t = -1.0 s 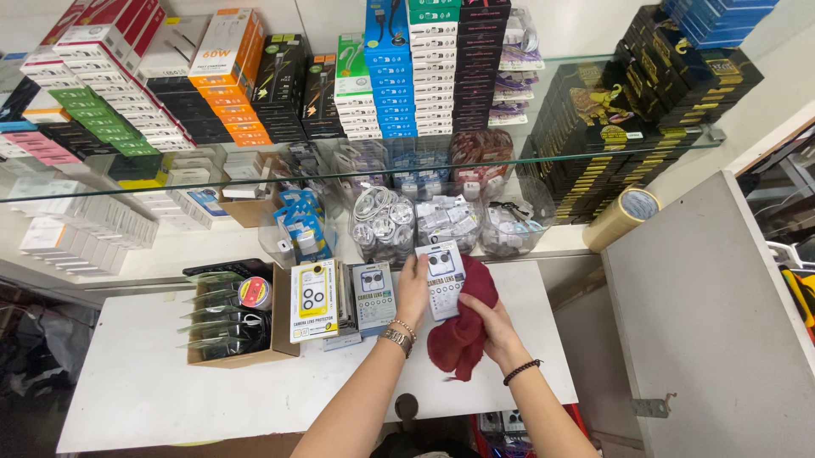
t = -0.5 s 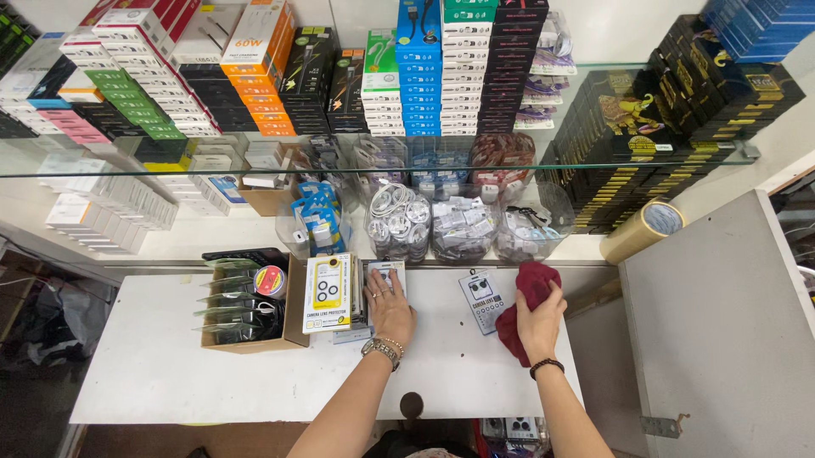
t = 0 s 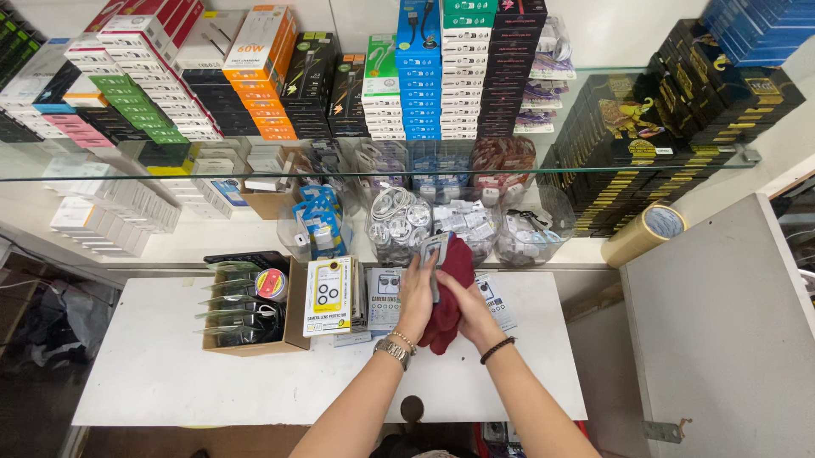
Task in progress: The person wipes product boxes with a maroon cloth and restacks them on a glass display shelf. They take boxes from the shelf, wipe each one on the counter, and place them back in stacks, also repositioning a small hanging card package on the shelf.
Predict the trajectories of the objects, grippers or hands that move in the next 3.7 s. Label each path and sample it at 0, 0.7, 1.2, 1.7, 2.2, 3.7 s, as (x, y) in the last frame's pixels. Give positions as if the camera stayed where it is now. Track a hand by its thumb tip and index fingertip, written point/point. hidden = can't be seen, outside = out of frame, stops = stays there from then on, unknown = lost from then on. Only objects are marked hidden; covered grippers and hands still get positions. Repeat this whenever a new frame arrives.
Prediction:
maroon cloth: (451, 290) (501, 284) (455, 313) (494, 319) (514, 330) (456, 230)
grey camera lens protector box: (434, 265) (453, 275) (445, 257) (431, 245) (481, 300) hidden
grey camera lens protector box: (385, 298) (385, 298) (385, 298) (385, 298) (385, 295) (439, 253)
left hand: (426, 266)/(426, 248) (446, 262)/(451, 253) (429, 241)/(422, 230) (420, 234)/(411, 233) (416, 303)/(387, 267) (446, 253)/(440, 235)
right hand: (442, 275)/(442, 260) (489, 248)/(507, 243) (481, 248)/(452, 249) (485, 288)/(482, 275) (498, 306)/(524, 294) (461, 231)/(480, 216)

